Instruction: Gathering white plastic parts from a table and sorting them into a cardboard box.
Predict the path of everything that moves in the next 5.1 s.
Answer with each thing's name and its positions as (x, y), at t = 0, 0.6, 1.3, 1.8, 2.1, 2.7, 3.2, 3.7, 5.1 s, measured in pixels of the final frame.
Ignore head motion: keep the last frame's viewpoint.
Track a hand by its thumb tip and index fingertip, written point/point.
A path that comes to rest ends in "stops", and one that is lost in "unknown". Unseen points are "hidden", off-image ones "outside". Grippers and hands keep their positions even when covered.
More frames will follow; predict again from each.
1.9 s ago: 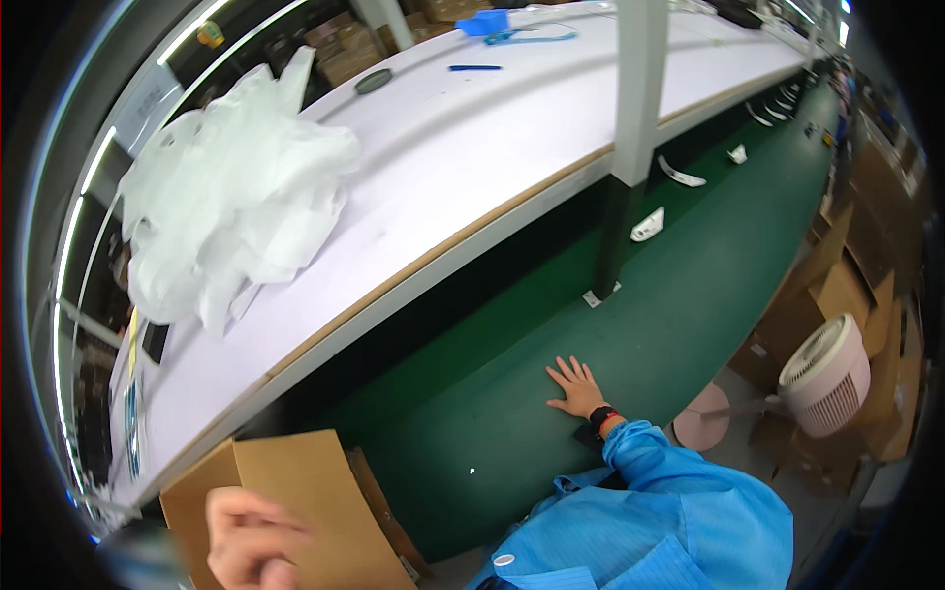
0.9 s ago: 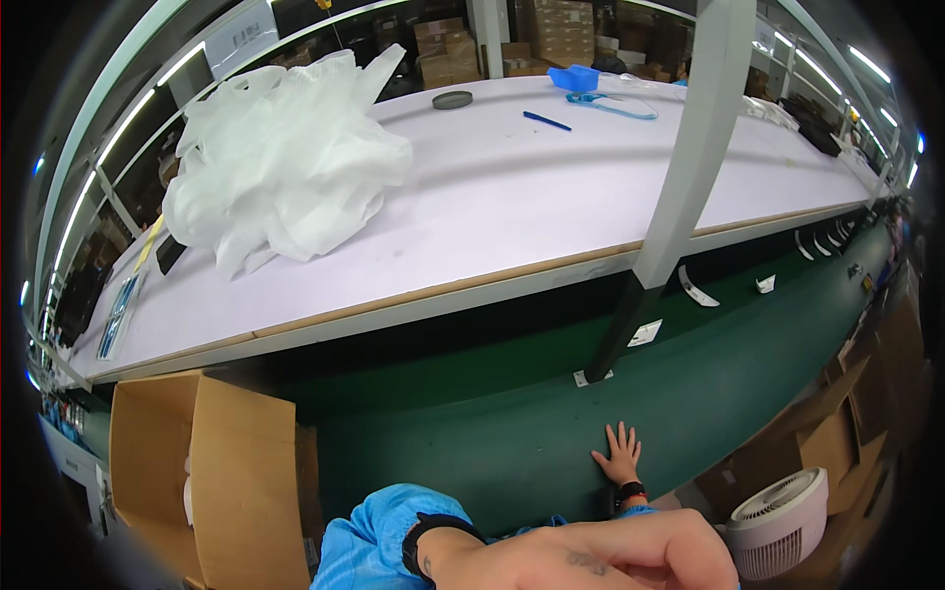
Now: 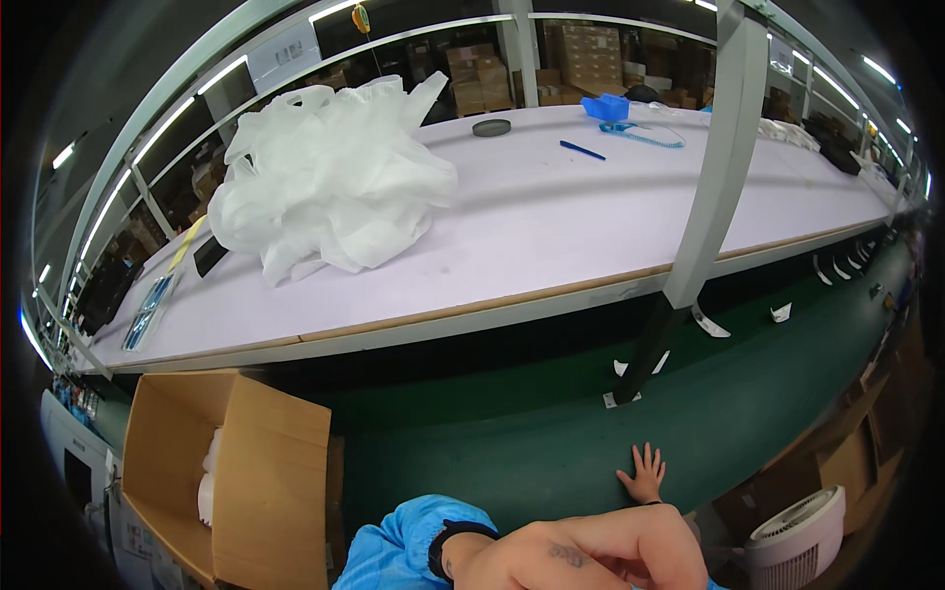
curved white plastic part: (639, 364) (639, 364) (639, 364) (639, 364) (639, 364) (617, 367) (534, 440) (600, 459) (513, 449)
curved white plastic part: (710, 324) (710, 324) (710, 324) (710, 324) (710, 324) (710, 324) (710, 324) (710, 324) (598, 315)
left hand: outside outside outside (590, 530)/(609, 515) (566, 419)/(566, 414) (513, 381)/(515, 376) (464, 435)/(476, 435) (527, 485)/(526, 485) (493, 493)/(499, 499)

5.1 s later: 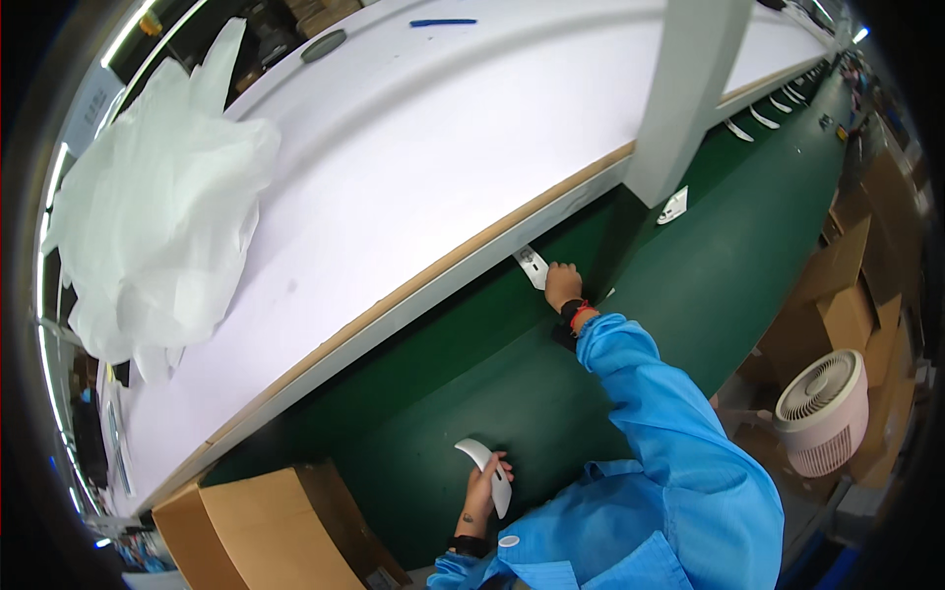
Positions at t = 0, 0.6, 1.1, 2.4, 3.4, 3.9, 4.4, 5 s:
curved white plastic part: (489, 468) (466, 421) (473, 438) (486, 457) outside hidden (220, 571) (336, 561)
curved white plastic part: (534, 268) (460, 417) (473, 442) (492, 455) outside hidden (212, 588) (333, 563)
curved white plastic part: (673, 206) (673, 206) (673, 206) (688, 250) outside hidden (222, 558) (339, 560)
left hand: (494, 455)/(503, 455) (477, 394)/(481, 390) (487, 406)/(482, 401) (496, 437)/(498, 434) (474, 580)/(455, 542) outside (253, 562)/(247, 560) (382, 567)/(359, 550)
right hand: (551, 273)/(555, 266) (504, 436)/(493, 392) (516, 465)/(493, 423) (684, 252)/(684, 245) (423, 536)/(390, 505) outside/(209, 579) (328, 570)/(263, 540) (347, 569)/(273, 540)

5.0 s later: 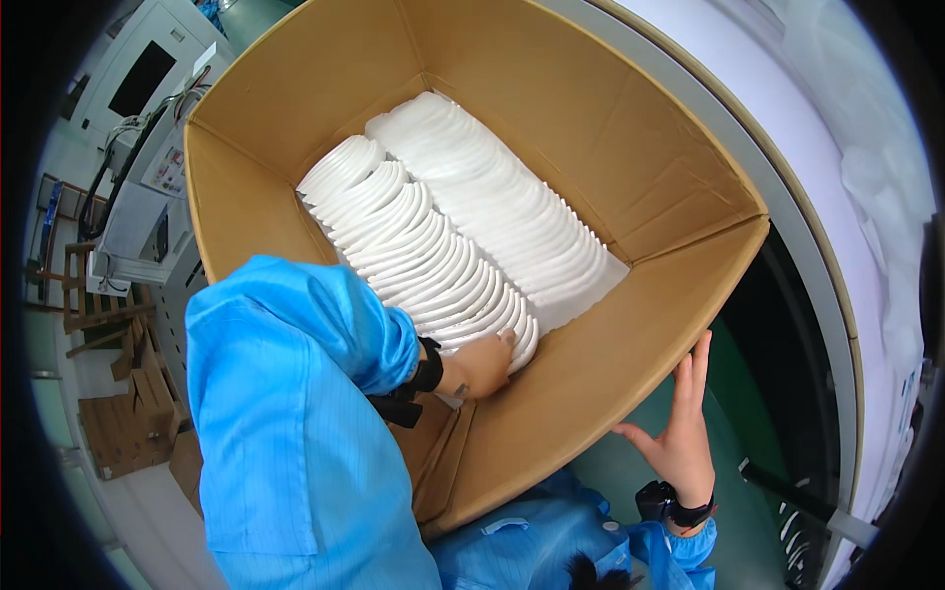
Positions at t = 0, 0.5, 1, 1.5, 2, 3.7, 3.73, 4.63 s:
curved white plastic part: (509, 333) (514, 333) (512, 348) (503, 358) (499, 358) (489, 366) stops
curved white plastic part: (518, 341) (522, 341) (520, 354) (511, 365) (506, 364) (492, 374) stops
curved white plastic part: (527, 348) (529, 349) (527, 360) (518, 370) (513, 369) (497, 381) stops
left hand: (503, 382)/(505, 338) (502, 361)/(514, 328) (497, 370)/(524, 329) (492, 376)/(520, 321) (503, 376)/(539, 346) (519, 338)/(521, 310) (518, 340)/(519, 312) (519, 363)/(530, 339)
right hand: (619, 430)/(683, 345) (617, 425)/(681, 343) (617, 425)/(682, 343) (614, 432)/(676, 351) (624, 428)/(678, 354) (640, 441)/(679, 393) (638, 441)/(676, 393) (640, 441)/(670, 397)

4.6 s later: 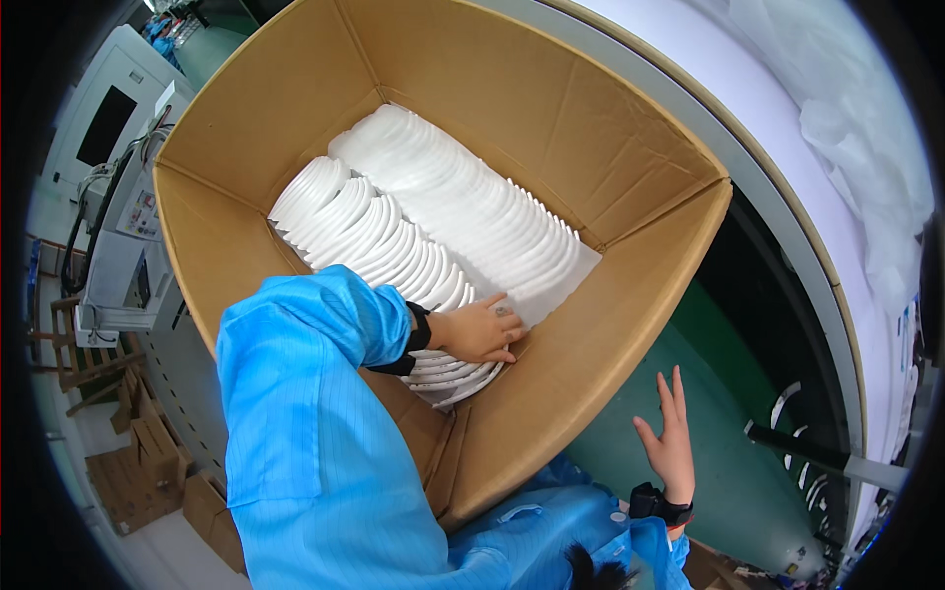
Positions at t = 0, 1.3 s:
left hand: (508, 361)/(515, 336) (454, 330)/(471, 286)

